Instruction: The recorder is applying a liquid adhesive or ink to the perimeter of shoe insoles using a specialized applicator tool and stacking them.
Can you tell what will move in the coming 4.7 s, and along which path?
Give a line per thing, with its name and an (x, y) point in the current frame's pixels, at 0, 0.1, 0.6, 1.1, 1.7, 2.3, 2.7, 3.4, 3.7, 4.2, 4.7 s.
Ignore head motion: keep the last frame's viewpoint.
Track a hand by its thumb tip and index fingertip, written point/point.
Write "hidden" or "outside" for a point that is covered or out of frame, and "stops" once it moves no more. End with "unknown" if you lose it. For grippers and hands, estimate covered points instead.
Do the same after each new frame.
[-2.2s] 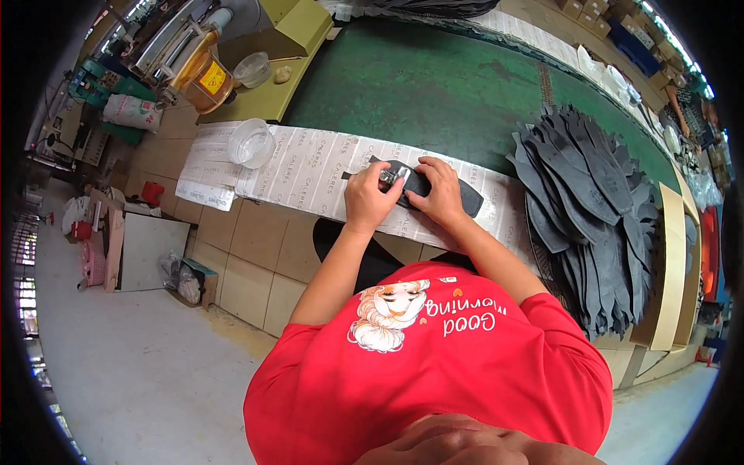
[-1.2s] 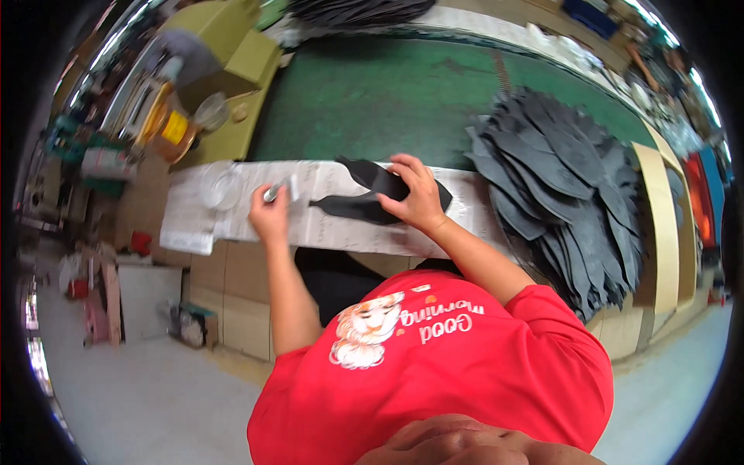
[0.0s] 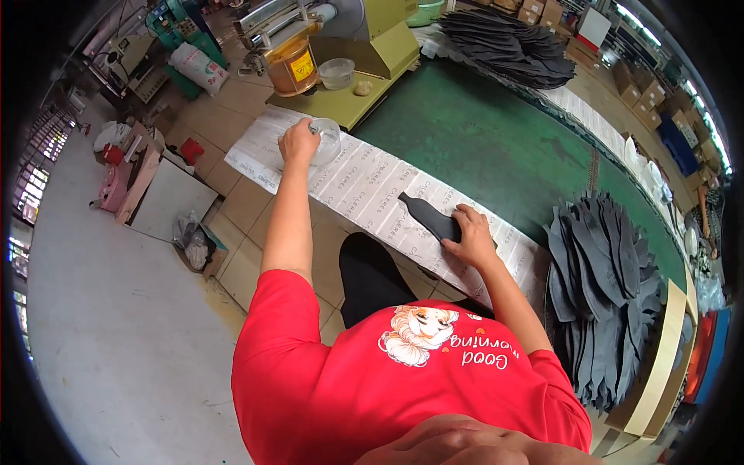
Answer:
small metal roller applicator: (314, 131) (314, 120) (332, 127) (437, 185) (391, 176) (412, 183) (423, 201) (408, 189) (342, 175) (338, 173) (322, 169)
black insole: (442, 224) (442, 221) (456, 202) (462, 216) (539, 198) (608, 260) stops
black insole: hidden hidden (441, 223) (441, 223) (441, 223) (450, 225) (452, 225) (457, 235) (511, 207) (637, 241) (636, 330)
left hand: (316, 136)/(311, 125) (315, 125)/(308, 113) (320, 126)/(313, 125) (431, 185)/(426, 169) (384, 175)/(376, 164) (404, 183)/(396, 169) (419, 206)/(414, 188) (406, 192)/(398, 178) (331, 170)/(326, 166) (322, 167)/(322, 169) (309, 162)/(311, 164)
right hand: (444, 241)/(455, 215) (441, 238)/(452, 214) (449, 218)/(463, 199) (449, 224)/(461, 198) (532, 219)/(547, 198) (442, 239)/(459, 213) (444, 237)/(452, 210) (452, 250)/(457, 220) (511, 236)/(529, 204) (629, 246)/(642, 235) (657, 323)/(672, 319)

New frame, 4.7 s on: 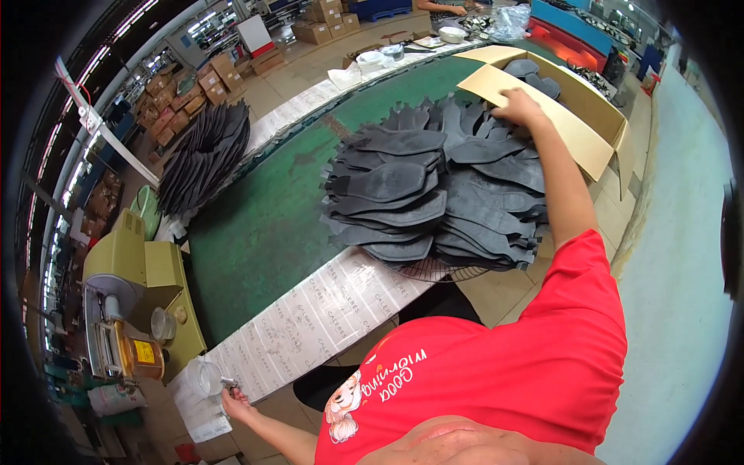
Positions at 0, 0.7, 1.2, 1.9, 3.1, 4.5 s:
left hand: (221, 388)/(224, 387) (274, 325)/(260, 318) (314, 308)/(301, 299) (315, 312)/(302, 302) (316, 311)/(305, 303) (320, 305)/(310, 299)
right hand: (494, 114)/(499, 92) (562, 131)/(567, 123) (565, 105)/(575, 109) (554, 112)/(563, 124) unknown

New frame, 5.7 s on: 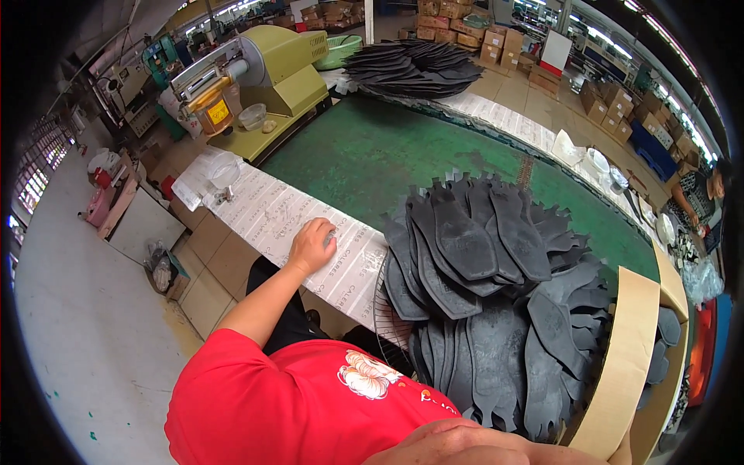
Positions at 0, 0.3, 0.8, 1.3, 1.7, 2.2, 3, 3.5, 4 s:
stack of black insoles: hidden hidden hidden (645, 390) (693, 379) (631, 169) (298, 230) (308, 240) (319, 237)

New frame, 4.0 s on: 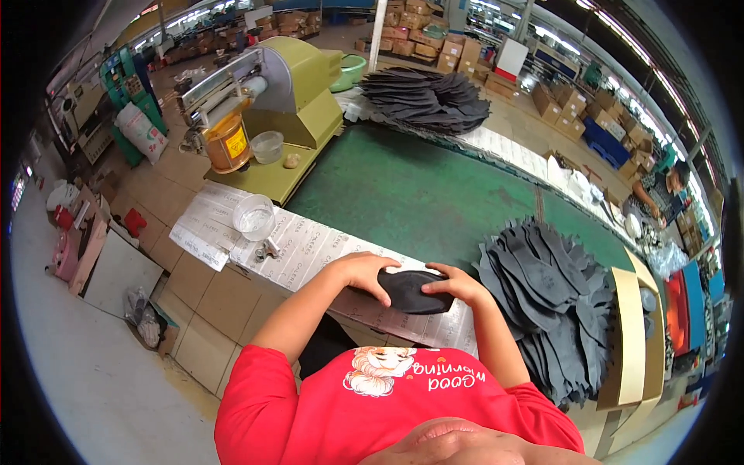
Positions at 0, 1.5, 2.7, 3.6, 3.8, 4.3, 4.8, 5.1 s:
small metal roller applicator: (267, 250) (260, 250) (254, 201) (337, 233) (336, 230) (320, 226) (315, 242) (341, 248)
stack of black insoles: (405, 289) (392, 278) stops
black insole: hidden (396, 232) (393, 264) (392, 265) (393, 264) (405, 267) (545, 266) hidden
left hand: (384, 302)/(398, 261) (255, 252)/(240, 252) (261, 205)/(252, 195) (341, 233)/(330, 222) (341, 233)/(330, 221) (320, 224)/(312, 216) (312, 237)/(308, 228) (345, 249)/(336, 239)
right hand: (424, 291)/(427, 267) (392, 259)/(407, 240) (386, 276)/(399, 257) (382, 279)/(397, 256) (382, 279)/(396, 257) (389, 276)/(405, 253) (473, 245)/(497, 219) (382, 280)/(388, 255)

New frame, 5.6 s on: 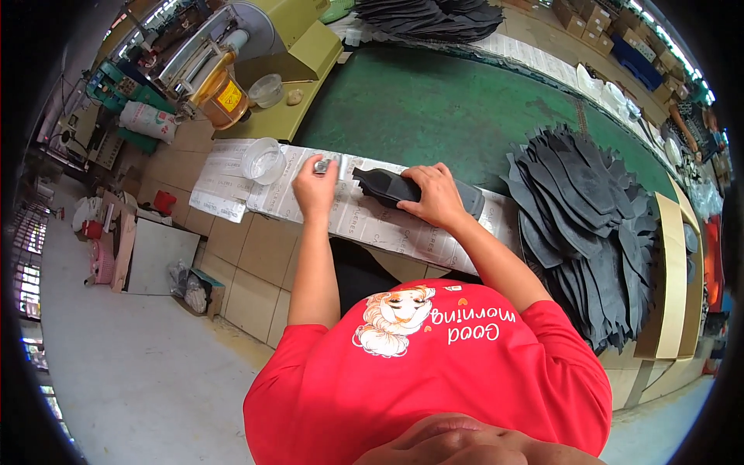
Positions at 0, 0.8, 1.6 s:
small metal roller applicator: (328, 166) (322, 176) (311, 184)
black insole: (415, 189) (425, 173) (562, 113)
left hand: (335, 163)/(324, 158) (309, 171)/(308, 168) (294, 182)/(299, 177)
right hand: (403, 204)/(406, 176) (404, 180)/(420, 159) (541, 124)/(552, 118)

